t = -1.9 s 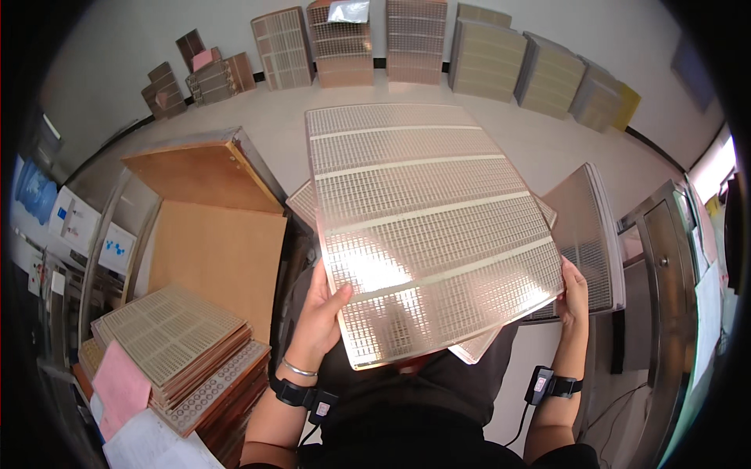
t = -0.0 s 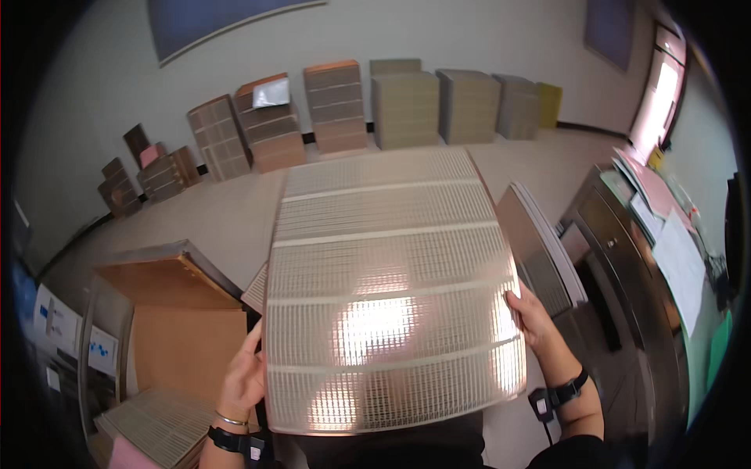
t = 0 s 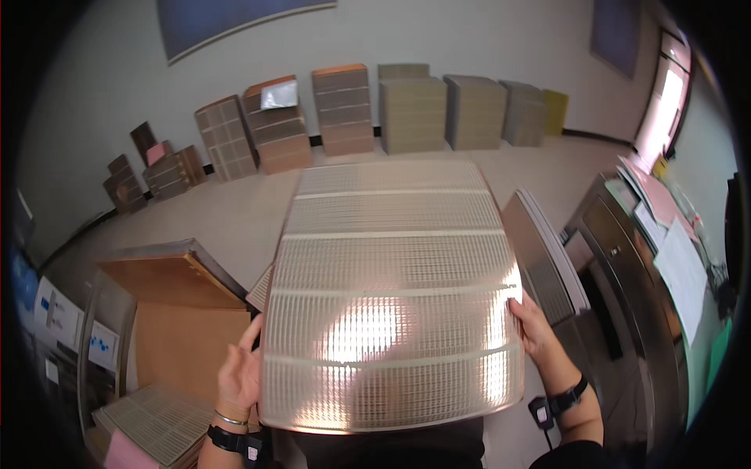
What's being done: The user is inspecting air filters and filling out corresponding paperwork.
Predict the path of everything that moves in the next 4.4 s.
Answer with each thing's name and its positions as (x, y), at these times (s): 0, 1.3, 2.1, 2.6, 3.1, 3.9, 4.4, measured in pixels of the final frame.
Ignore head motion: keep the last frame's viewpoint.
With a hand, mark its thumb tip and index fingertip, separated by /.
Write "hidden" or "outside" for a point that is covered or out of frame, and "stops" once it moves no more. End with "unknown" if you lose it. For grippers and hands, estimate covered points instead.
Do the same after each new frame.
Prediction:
large copper grid filter panel with pale stripes: (393, 277) (394, 278) (377, 290) (385, 304) (405, 300) (391, 287) (387, 299)
left hand: (238, 343)/(260, 317) (284, 383)/(279, 365) (253, 366)/(253, 342) (256, 364)/(255, 343) (252, 363)/(250, 345) (239, 364)/(238, 350) (229, 366)/(230, 357)
right hand: (510, 298)/(499, 278) (563, 316)/(551, 305) (565, 310)/(550, 296) (563, 314)/(547, 297) (569, 319)/(541, 300) (551, 339)/(528, 323) (519, 361)/(508, 355)

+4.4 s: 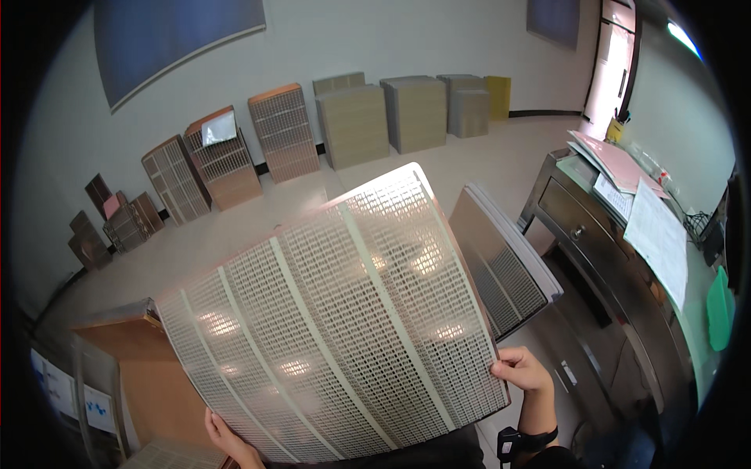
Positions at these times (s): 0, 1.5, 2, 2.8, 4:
large copper grid filter panel with pale stripes: (343, 328) (220, 340) (225, 337) (235, 329) (238, 279)
left hand: (211, 415)/(211, 405) (248, 457)/(239, 441) (232, 456)/(226, 441) (216, 458)/(218, 445) (261, 422)/(259, 398)
right hand: (493, 367)/(481, 362) (379, 314)/(365, 312) (384, 340)/(379, 314) (376, 368)/(376, 331) (406, 315)/(388, 302)

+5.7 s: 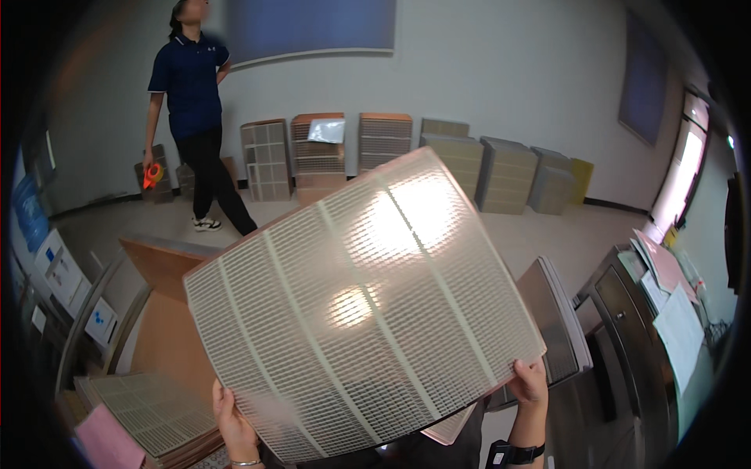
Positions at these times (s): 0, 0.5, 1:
large copper grid filter panel with pale stripes: (361, 305) (374, 318) (348, 317)
left hand: (228, 388)/(227, 371) (230, 396)/(232, 381) (208, 386)/(211, 373)
right hand: (518, 362)/(515, 336) (503, 370)/(499, 339) (535, 346)/(503, 344)

